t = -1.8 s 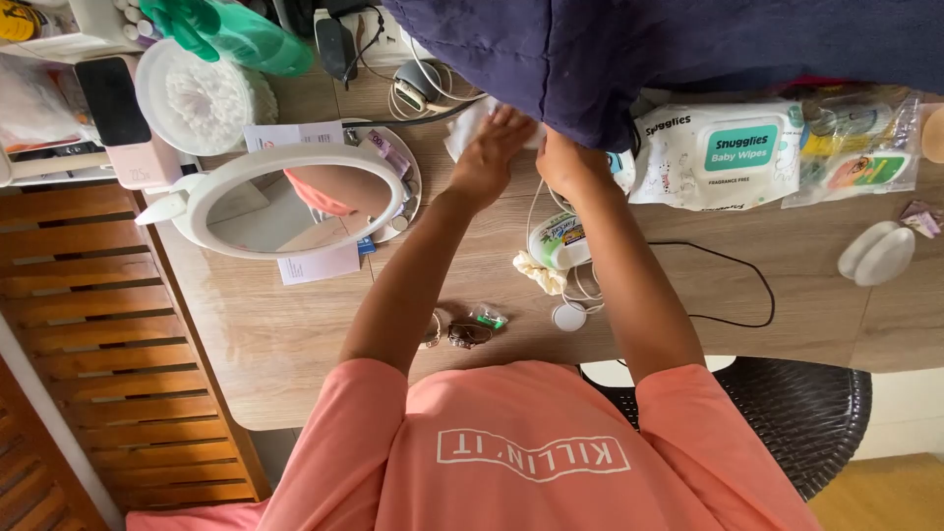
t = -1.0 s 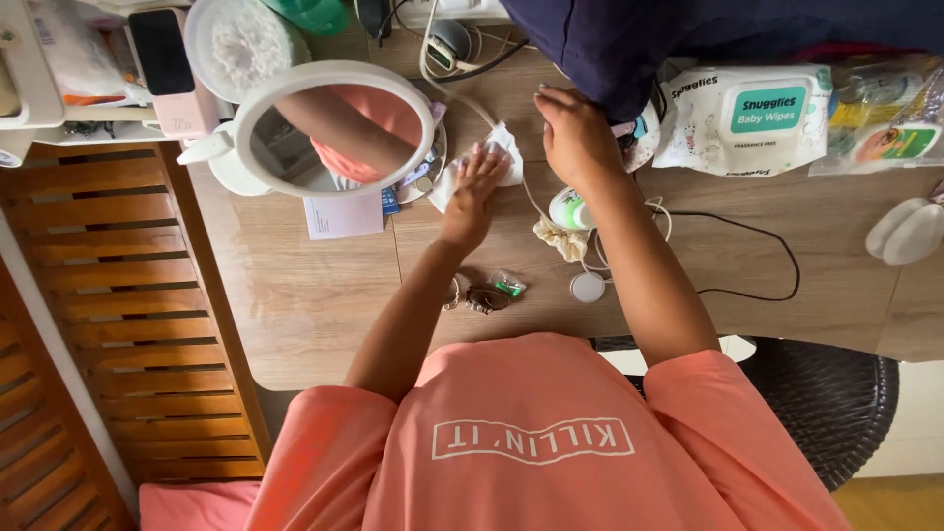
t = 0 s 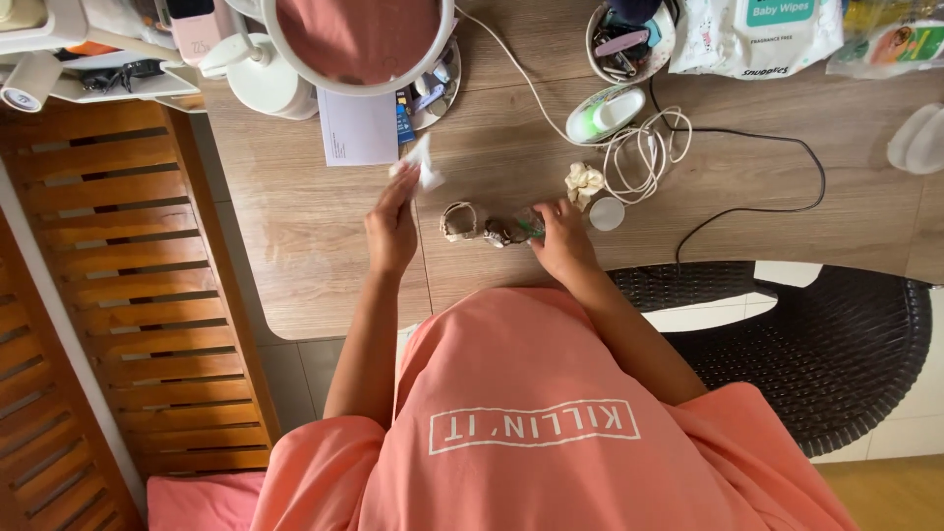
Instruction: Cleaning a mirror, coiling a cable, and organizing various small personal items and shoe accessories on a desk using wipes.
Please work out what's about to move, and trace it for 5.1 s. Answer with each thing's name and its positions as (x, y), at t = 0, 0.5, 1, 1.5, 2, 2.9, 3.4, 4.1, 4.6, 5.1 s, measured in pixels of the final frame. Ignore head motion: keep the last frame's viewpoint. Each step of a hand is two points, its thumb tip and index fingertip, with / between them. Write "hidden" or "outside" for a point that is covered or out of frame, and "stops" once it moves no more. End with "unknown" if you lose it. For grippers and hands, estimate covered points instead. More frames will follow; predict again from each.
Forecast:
white wet wipe: (417, 162) (385, 220) stops
small clear packet with green item: (529, 226) (533, 205) (489, 228) (513, 224) (620, 42) outside outside outside outside hidden
beige-strap wristwatch: (460, 221) (460, 221) (460, 221) (460, 221) (460, 221) (460, 221) (455, 219) (448, 216) (438, 190) (441, 170)
dark metal wristwatch: (500, 233) (500, 233) (500, 233) (500, 233) (500, 233) (500, 233) (500, 233) (498, 231) (508, 199) (552, 5)
small white bowl of accessories: (630, 41) (630, 41) (630, 41) (630, 41) (630, 41) (564, 5) outside stops
left hand: (408, 191)/(420, 172) (428, 229)/(427, 208) (475, 240)/(473, 227) (509, 223)/(505, 210) (602, 55)/(601, 33) (536, 37)/outside (494, 223)/(516, 202) (455, 242)/(450, 225) (447, 211)/(440, 202) (447, 190)/(445, 177)
right hand: (534, 242)/(537, 209) (540, 225)/(550, 205) (490, 252)/(497, 221) (524, 225)/(526, 207) (677, 91)/(688, 72) (603, 13)/(608, 10) (646, 67)/(655, 41) (507, 246)/(505, 233) (512, 213)/(513, 201) (559, 10)/outside

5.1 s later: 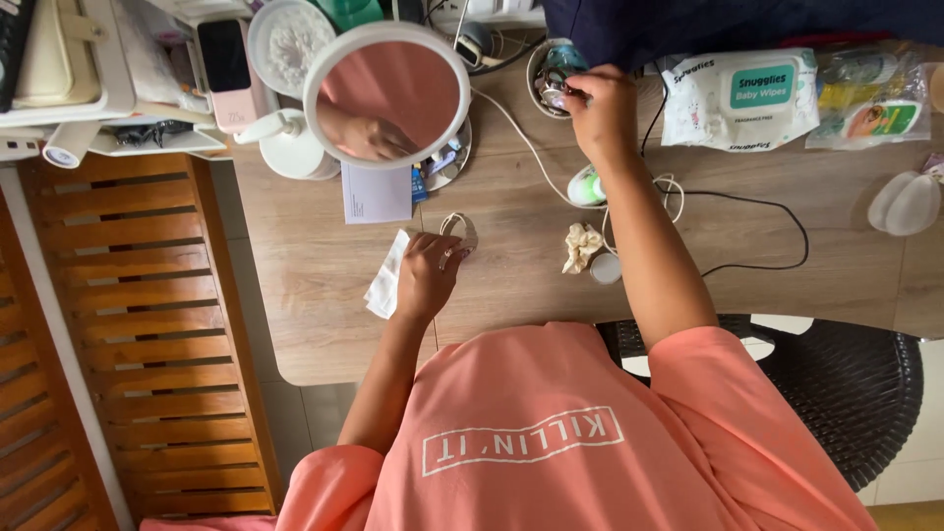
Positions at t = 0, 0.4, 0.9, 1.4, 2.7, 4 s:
beige-strap wristwatch: (456, 235) (474, 190) (557, 63) (572, 75) (563, 73) (563, 73)
round white vanity mirror: (386, 96) (386, 96) (386, 96) (386, 96) (394, 131) (381, 49)
left hand: (461, 253)/(459, 242) (479, 206)/(477, 193) (556, 76)/(556, 65) (570, 63)/(586, 41) (355, 134)/(349, 109) (324, 41)/(321, 5)
right hand: (564, 99)/(567, 75) (567, 96)/(564, 79) (591, 97)/(589, 64) (608, 94)/(612, 66) (454, 132)/(449, 121) (415, 89)/(419, 101)

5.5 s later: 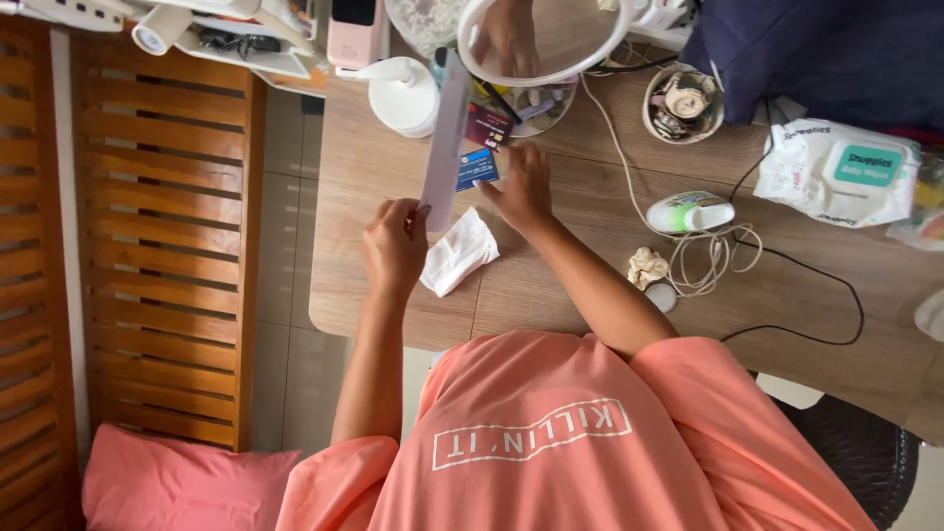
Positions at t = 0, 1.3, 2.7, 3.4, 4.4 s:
white paper envelope: (445, 142) (437, 151) (423, 155) (434, 154) (452, 100)
blue and maroon bank cards: (478, 162) (487, 131) (484, 89) (485, 92) hidden
left hand: (422, 212)/(419, 211) (389, 208)/(389, 210) (379, 216)/(378, 216) (393, 220)/(393, 220) (440, 175)/(439, 165)
right hand: (479, 182)/(497, 150) (480, 146)/(495, 116) (475, 89)/(493, 85) (483, 105)/(490, 108) (472, 110)/(479, 111)

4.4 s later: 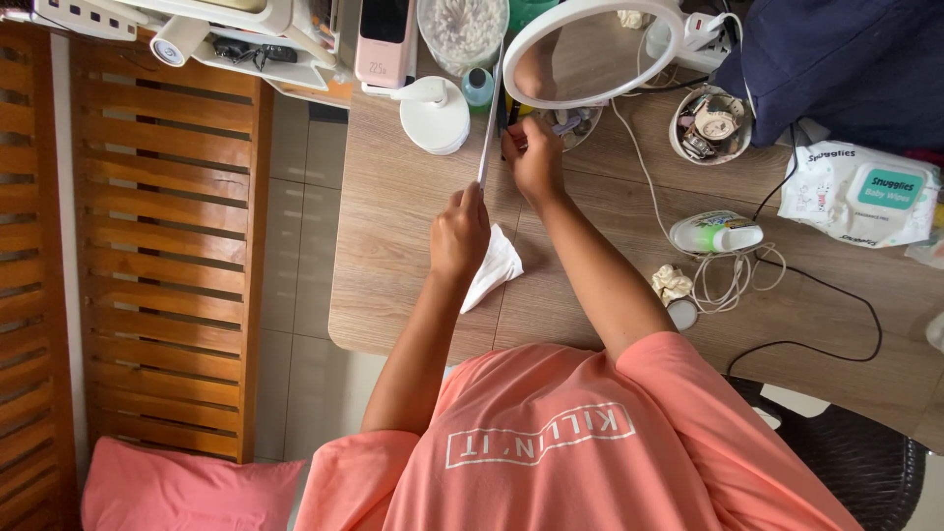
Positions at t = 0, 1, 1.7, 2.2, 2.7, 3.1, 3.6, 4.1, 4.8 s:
white wet wipe: (493, 268) (493, 268) (530, 258) (606, 193) (633, 274) (630, 172) (654, 292) stops
white and green bottle: (714, 235) (714, 235) (714, 235) (722, 233) (729, 226) (753, 243) (713, 250) (590, 265) (549, 268)
left hand: (478, 197)/(476, 186) (506, 161)/(480, 127) (538, 280)/(538, 251) (625, 221)/(613, 179) (639, 311)/(652, 278) (649, 191)/(635, 154) (646, 316)/(657, 259) (614, 294)/(603, 266) (571, 301)/(550, 276)
right hand: (507, 129)/(514, 131) (521, 150)/(521, 143) (731, 262)/(842, 244) (706, 262)/(803, 227) (727, 243)/(800, 214) (749, 263)/(839, 229) (715, 274)/(803, 231) (583, 304)/(643, 242) (554, 321)/(599, 252)

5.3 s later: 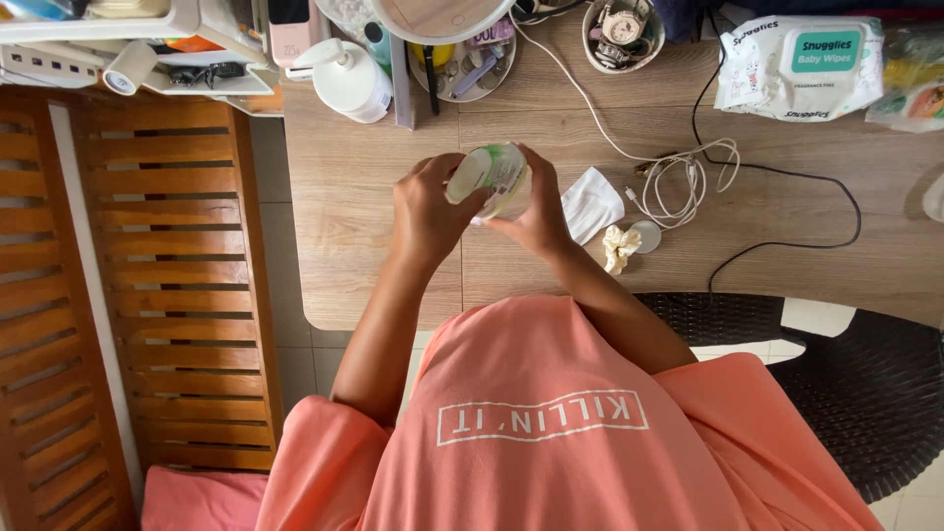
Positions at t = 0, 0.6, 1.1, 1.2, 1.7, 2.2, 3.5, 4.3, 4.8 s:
white and green bottle: (491, 178) (562, 75) (562, 67) (561, 68) (569, 44) (566, 45) (548, 47) stops
white charging cable: (680, 186) (686, 184) (688, 186) (690, 186) (688, 185) (687, 185) (670, 184) (668, 189) (654, 186)
thin black cable: (853, 202) (853, 202) (853, 202) (853, 202) (853, 202) (853, 202) (853, 202) (764, 208) (666, 207)
left hand: (482, 189)/(462, 158) (542, 82)/(560, 48) (555, 73)/(563, 35) (553, 73)/(563, 35) (559, 45)/(576, 7) (561, 38)/(575, 6) (613, 181)/(624, 160) (608, 248)/(609, 258) (549, 255)/(560, 270)
right hand: (482, 217)/(520, 146) (629, 135)/(623, 143) (630, 112)/(632, 113) (633, 109)/(632, 108) (633, 110)/(634, 108) (630, 118)/(630, 117) (704, 190)/(707, 185) (629, 209)/(616, 209) (611, 208)/(639, 172)

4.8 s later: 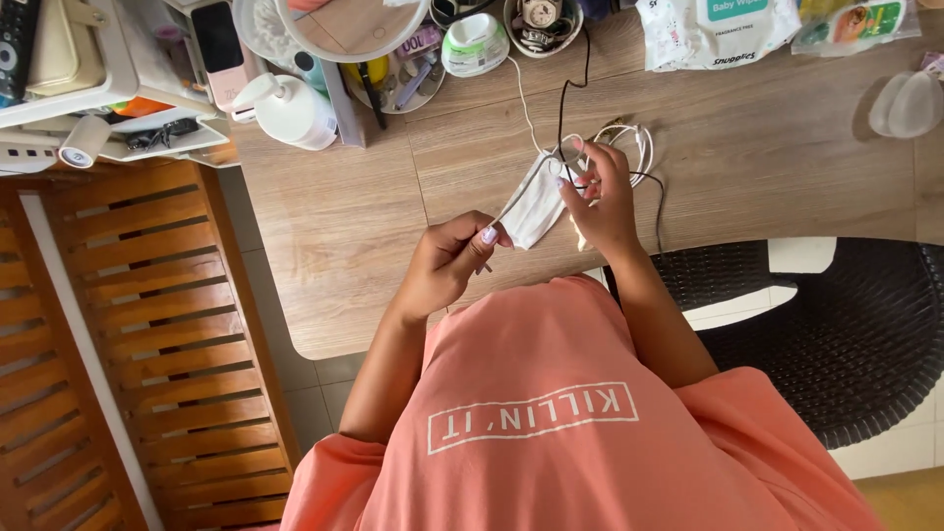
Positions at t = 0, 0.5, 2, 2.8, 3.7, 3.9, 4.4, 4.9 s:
white charging cable: (605, 156) (602, 162) (598, 108) (605, 96) (613, 110) (619, 102) (611, 105) (614, 111)
thin black cable: (619, 174) (595, 185) (593, 186) (587, 189) (586, 185) (587, 190) (584, 190) (574, 195)
left hand: (492, 231)/(507, 245) (469, 230)/(485, 241) (543, 88)/(556, 89) (557, 68)/(575, 69) (578, 124)/(586, 119) (570, 102)/(580, 99) (560, 89)/(568, 87) (588, 118)/(591, 117)
right hand: (559, 182)/(578, 142) (549, 171)/(546, 167) (607, 158)/(615, 128) (629, 134)/(599, 144) (612, 138)/(599, 134) (619, 134)/(603, 129) (620, 129)/(607, 126) (616, 137)/(598, 129)

